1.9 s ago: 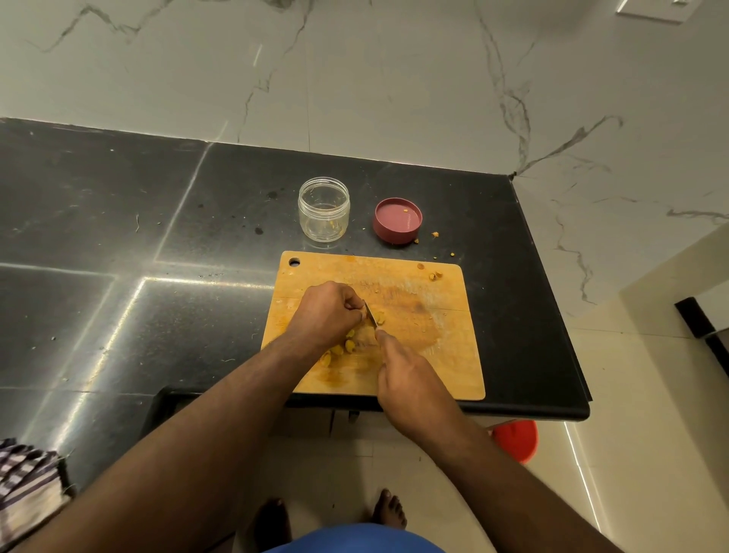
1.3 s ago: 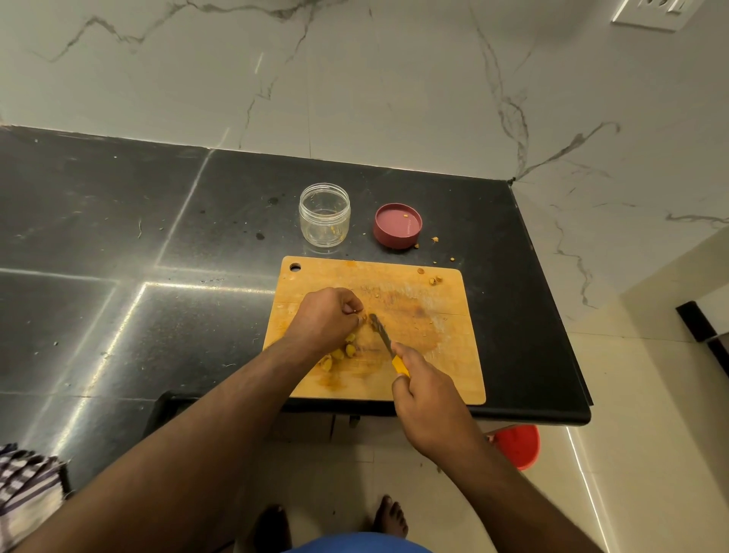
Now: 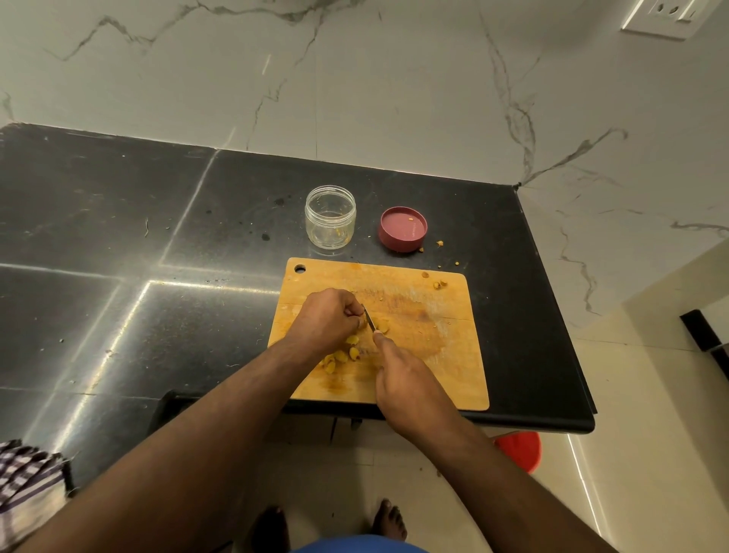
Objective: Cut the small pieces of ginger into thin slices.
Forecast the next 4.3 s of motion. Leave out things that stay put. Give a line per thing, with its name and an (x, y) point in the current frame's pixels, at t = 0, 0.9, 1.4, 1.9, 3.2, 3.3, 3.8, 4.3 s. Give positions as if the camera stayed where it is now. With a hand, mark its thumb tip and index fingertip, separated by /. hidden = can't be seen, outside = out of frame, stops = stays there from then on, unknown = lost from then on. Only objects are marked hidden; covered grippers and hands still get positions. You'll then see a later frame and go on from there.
yellow-handled knife: (377, 334) (383, 338) (375, 335) (392, 346) (389, 349) (390, 347) (394, 348) (413, 348)
small ginger piece: (362, 319) (362, 320) (362, 320) (362, 317) (359, 315) (359, 315) (359, 316) (353, 301)
left hand: (356, 315)/(361, 308) (360, 317)/(360, 312) (357, 318)/(360, 314) (354, 318)/(359, 306) (352, 321)/(357, 310) (354, 321)/(356, 309) (355, 317)/(356, 308) (353, 298)/(353, 293)
right hand: (380, 360)/(377, 321) (387, 366)/(384, 327) (379, 360)/(373, 322) (398, 377)/(395, 336) (396, 382)/(393, 340) (396, 376)/(393, 335) (406, 374)/(395, 340) (419, 371)/(411, 337)

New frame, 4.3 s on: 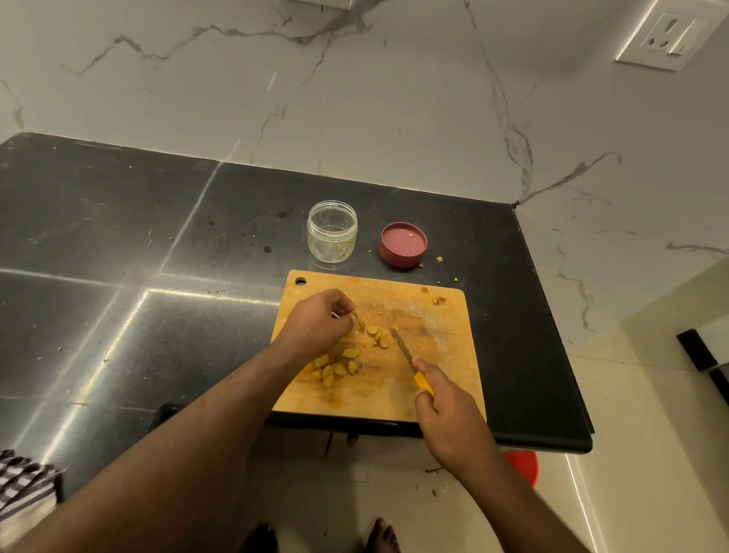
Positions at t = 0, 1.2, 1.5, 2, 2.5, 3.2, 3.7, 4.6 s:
yellow-handled knife: (411, 364) (397, 350) (363, 366) (378, 359) (397, 362) (394, 352) (391, 351) (387, 346)
small ginger piece: (353, 315) (327, 301) (322, 299) (318, 298) (346, 316) (369, 333) stops
left hand: (352, 312)/(352, 307) (327, 299)/(326, 293) (321, 298)/(321, 292) (317, 297)/(317, 290) (345, 312)/(346, 307) (368, 331)/(373, 325) stops
right hand: (418, 387)/(409, 353) (403, 372)/(398, 336) (376, 392)/(365, 353) (387, 381)/(380, 343) (408, 389)/(399, 352) (398, 381)/(395, 342) (393, 377)/(393, 338) (390, 371)/(388, 333)

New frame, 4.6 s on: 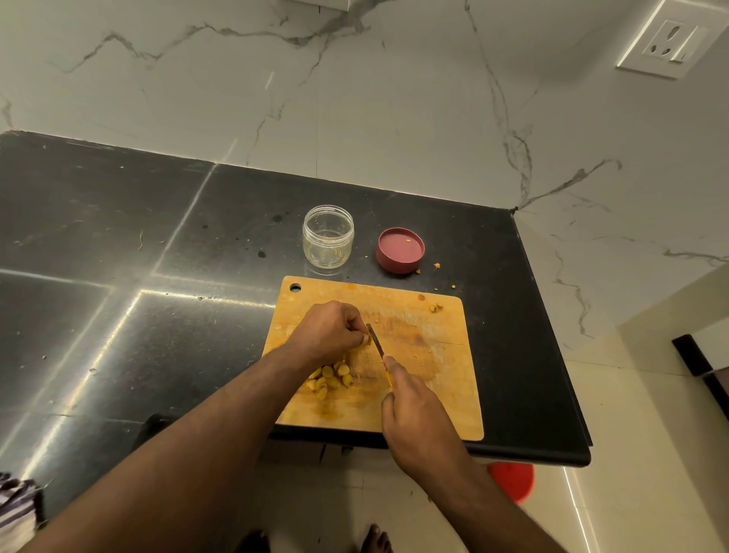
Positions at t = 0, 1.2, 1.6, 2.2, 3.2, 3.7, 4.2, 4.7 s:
yellow-handled knife: (383, 357) (383, 359) (380, 355) (387, 361) (381, 369) (403, 375) (394, 349) (377, 383)
small ginger piece: (367, 339) (365, 337) (362, 336) (362, 336) (361, 336) (344, 305) (320, 318) (318, 332)
left hand: (364, 335)/(367, 335) (359, 331)/(362, 327) (360, 330)/(360, 328) (361, 332)/(362, 329) (358, 330)/(359, 329) (339, 305)/(352, 306) (310, 314)/(324, 313) (318, 330)/(323, 323)
right hand: (386, 383)/(384, 343) (387, 390)/(384, 348) (389, 380)/(380, 343) (394, 393)/(390, 351) (387, 401)/(382, 361) (408, 398)/(405, 360) (396, 374)/(392, 337) (388, 408)/(378, 368)

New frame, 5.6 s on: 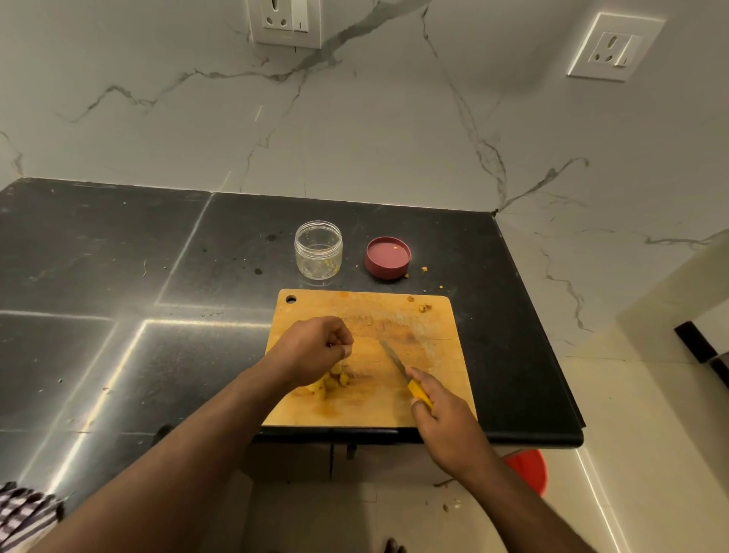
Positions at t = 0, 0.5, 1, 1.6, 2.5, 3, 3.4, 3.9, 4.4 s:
yellow-handled knife: (406, 374) (421, 373) (411, 376) (393, 372) (389, 370) (399, 376) (388, 368) (395, 374) (389, 374)
small ginger piece: (346, 348) (372, 351) stops
left hand: (350, 346)/(355, 341) (356, 330)/(368, 319) (369, 346)/(371, 338) (368, 347)/(370, 349) (366, 349)/(370, 350) (370, 350)/(369, 348) (364, 350)/(369, 352) stops
right hand: (415, 394)/(409, 361) (429, 395)/(423, 360) (419, 397)/(413, 361) (398, 396)/(395, 357) (395, 394)/(390, 356) (404, 402)/(400, 360) (393, 392)/(388, 354) (402, 401)/(397, 360) (395, 404)/(390, 363)

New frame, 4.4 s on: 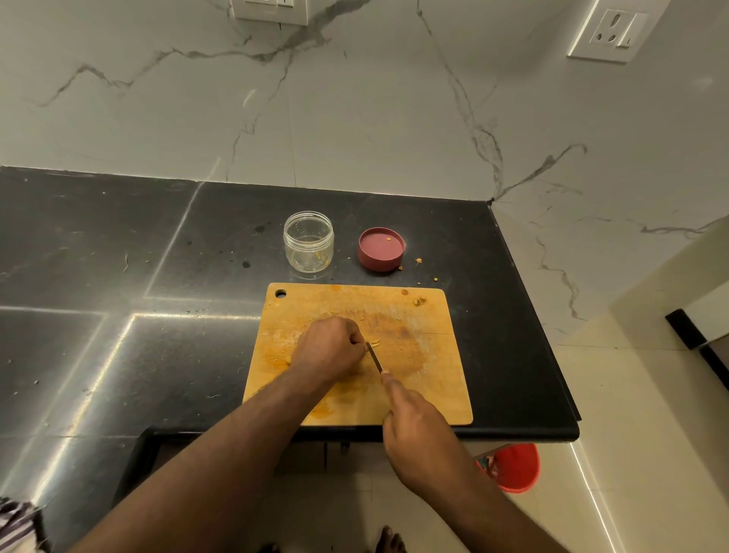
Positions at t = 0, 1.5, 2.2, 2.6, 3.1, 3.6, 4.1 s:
yellow-handled knife: (382, 372) (381, 368) (382, 369) (381, 377) (380, 370) (379, 371) (398, 370)
small ginger piece: (368, 349) (364, 347) (364, 347) (365, 348) (365, 348) (367, 344) (380, 340)
right hand: (388, 403)/(383, 360) (386, 392)/(381, 353) (388, 393)/(383, 353) (389, 405)/(383, 362) (386, 394)/(381, 353) (387, 398)/(379, 358) (408, 399)/(402, 360)

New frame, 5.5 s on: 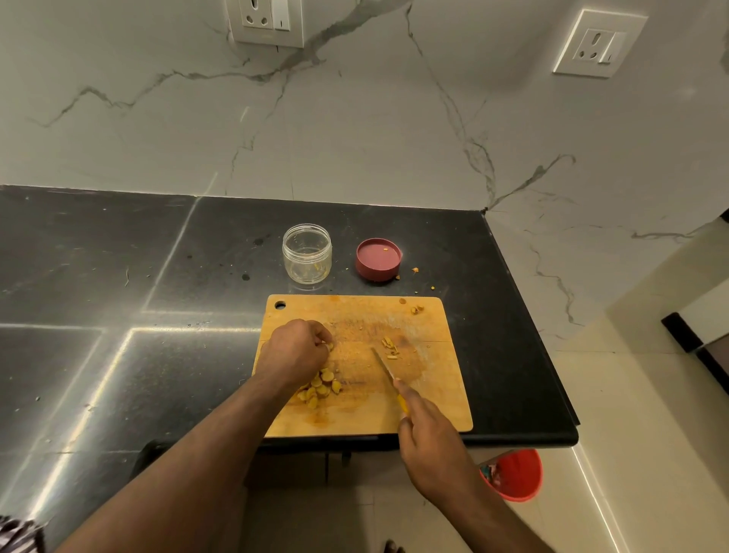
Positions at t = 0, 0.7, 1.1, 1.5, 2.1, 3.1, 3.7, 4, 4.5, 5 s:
round ginger slice: (329, 344) (330, 341) (347, 350) (352, 351) (355, 352) stops
left hand: (320, 344)/(331, 338) (324, 343)/(332, 339) (342, 344)/(351, 339) (343, 339)/(354, 332) (355, 341)/(351, 336) (360, 342)/(357, 339) (359, 342)/(356, 344) stops
right hand: (401, 410)/(397, 370) (411, 399)/(408, 362) (409, 402)/(403, 366) (403, 406)/(399, 371) (398, 401)/(396, 365) (391, 399)/(386, 359) (389, 411)/(383, 365) (391, 400)/(386, 358) (386, 408)/(380, 365) (386, 401)/(381, 359)

